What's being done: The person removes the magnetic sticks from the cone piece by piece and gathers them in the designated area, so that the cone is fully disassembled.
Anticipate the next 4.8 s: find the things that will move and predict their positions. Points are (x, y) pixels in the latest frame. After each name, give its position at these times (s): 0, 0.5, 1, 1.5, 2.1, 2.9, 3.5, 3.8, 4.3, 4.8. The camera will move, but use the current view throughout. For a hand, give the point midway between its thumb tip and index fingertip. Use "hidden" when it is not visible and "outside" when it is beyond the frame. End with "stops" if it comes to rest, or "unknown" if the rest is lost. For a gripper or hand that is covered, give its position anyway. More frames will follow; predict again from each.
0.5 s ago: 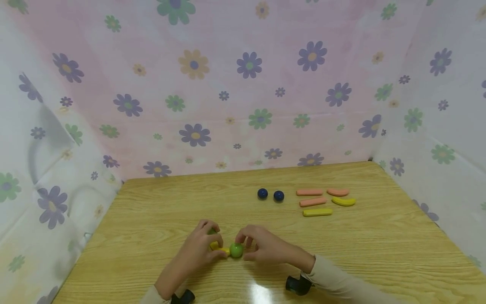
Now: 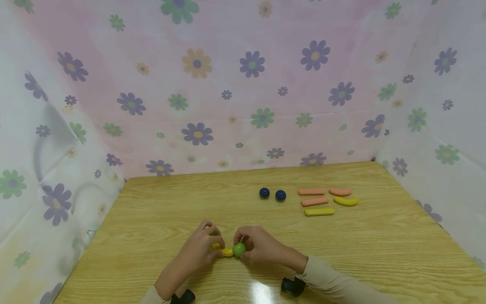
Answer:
green magnetic ball: (239, 250) (240, 248) (248, 249) (269, 229) (280, 213) (285, 209) stops
right hand: (242, 254) (243, 253) (250, 252) (269, 232) (284, 213) (289, 210) (288, 207) (285, 206) (264, 226) (245, 248)

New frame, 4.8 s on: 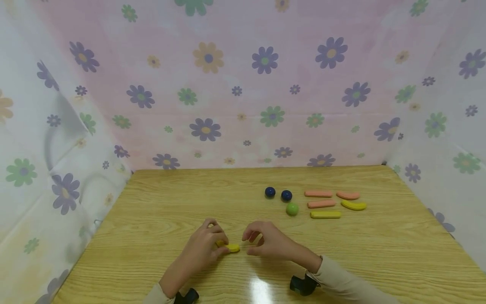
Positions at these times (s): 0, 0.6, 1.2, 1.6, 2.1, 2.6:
curved yellow magnetic stick: (228, 247) (236, 250) (278, 232) (315, 221) (349, 215) hidden
green magnetic ball: hidden (219, 243) (223, 228) (237, 212) (259, 208) hidden
left hand: (233, 250) (229, 250) (233, 231) (246, 215) (268, 209) unknown
right hand: (249, 248) (243, 252) (285, 235) (324, 223) (358, 217) unknown

